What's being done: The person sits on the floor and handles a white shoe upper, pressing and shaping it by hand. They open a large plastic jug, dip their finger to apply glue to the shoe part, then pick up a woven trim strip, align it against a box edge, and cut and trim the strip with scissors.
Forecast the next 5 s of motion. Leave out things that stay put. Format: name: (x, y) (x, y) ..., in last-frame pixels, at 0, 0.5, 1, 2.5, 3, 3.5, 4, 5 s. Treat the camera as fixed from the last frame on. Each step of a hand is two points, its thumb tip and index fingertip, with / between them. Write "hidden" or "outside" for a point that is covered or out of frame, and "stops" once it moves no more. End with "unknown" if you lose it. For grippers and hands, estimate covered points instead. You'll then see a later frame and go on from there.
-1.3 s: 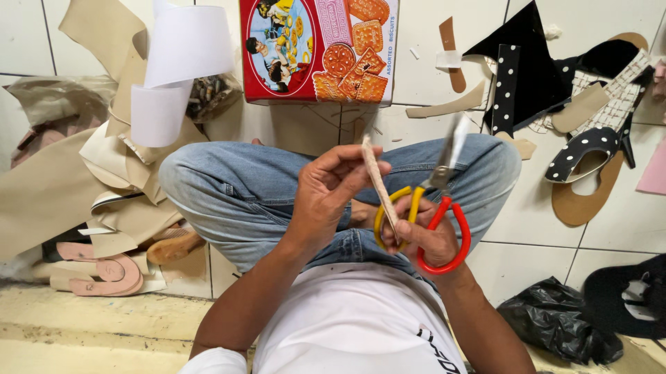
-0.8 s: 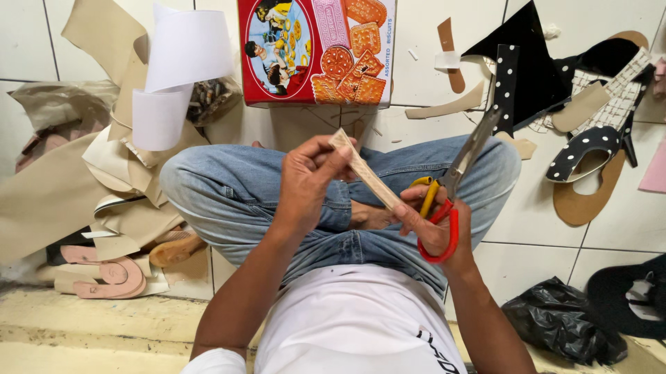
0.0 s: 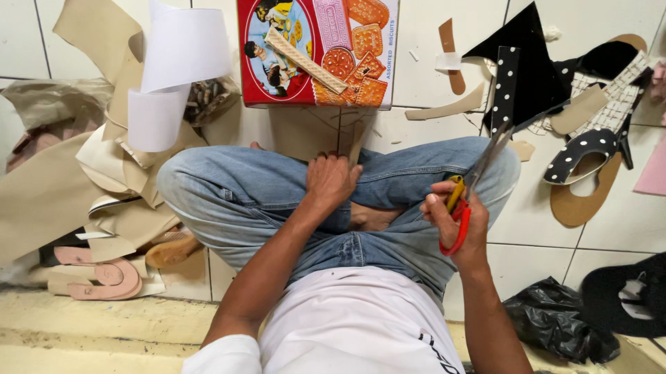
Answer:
scissors with red and yellow handles: (468, 185) (429, 177) (438, 180) (389, 214) (392, 212) (415, 206) (392, 205) (444, 178)
beige strap with rounded end: (357, 142) (399, 154) (390, 166) (344, 125) (352, 135) (363, 179) (369, 212) (385, 216)
left hand: (359, 166)/(346, 165) (381, 186)/(393, 183) (387, 199)/(391, 163) (365, 180)/(352, 132) (370, 185)/(351, 134) (362, 178)/(355, 146) (368, 200)/(367, 178) (385, 225)/(382, 224)
right hand: (433, 198)/(436, 190) (395, 193)/(396, 188) (395, 199)/(400, 190) (393, 258)/(372, 233) (392, 248)/(379, 237) (391, 231)/(386, 226) (401, 249)/(386, 234) (413, 212)/(399, 206)

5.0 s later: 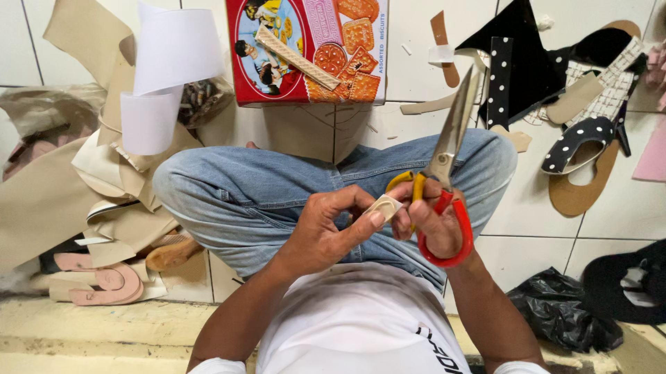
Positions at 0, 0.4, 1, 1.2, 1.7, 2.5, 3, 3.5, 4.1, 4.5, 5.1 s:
scissors with red and yellow handles: (439, 171) (444, 184) (473, 214) (453, 220) (430, 200) (449, 181) (447, 182) (409, 198) (381, 220) (381, 221) (389, 218)
beige strap with rounded end: (382, 211) (372, 202) (376, 197) (375, 198) (375, 204) (382, 198) (384, 205) (365, 216) (362, 200) (364, 202) (354, 219)
left hand: (382, 220)/(379, 219) (373, 207)/(371, 204) (379, 203)/(376, 199) (382, 204)/(378, 201) (386, 211)/(379, 206) (380, 202)/(382, 200) (380, 203)/(379, 201) (367, 191)/(365, 187) (351, 179)/(346, 170) (352, 177)/(344, 170) (357, 184)/(358, 183)
right hand: (409, 206)/(396, 201) (410, 200)/(420, 190) (424, 222)/(442, 219) (401, 210)/(428, 203) (394, 205)/(415, 197) (401, 198)/(413, 190) (403, 200)/(409, 193) (400, 217)/(381, 210) (375, 247)/(355, 217) (375, 248)/(362, 224) (392, 250)/(365, 221)

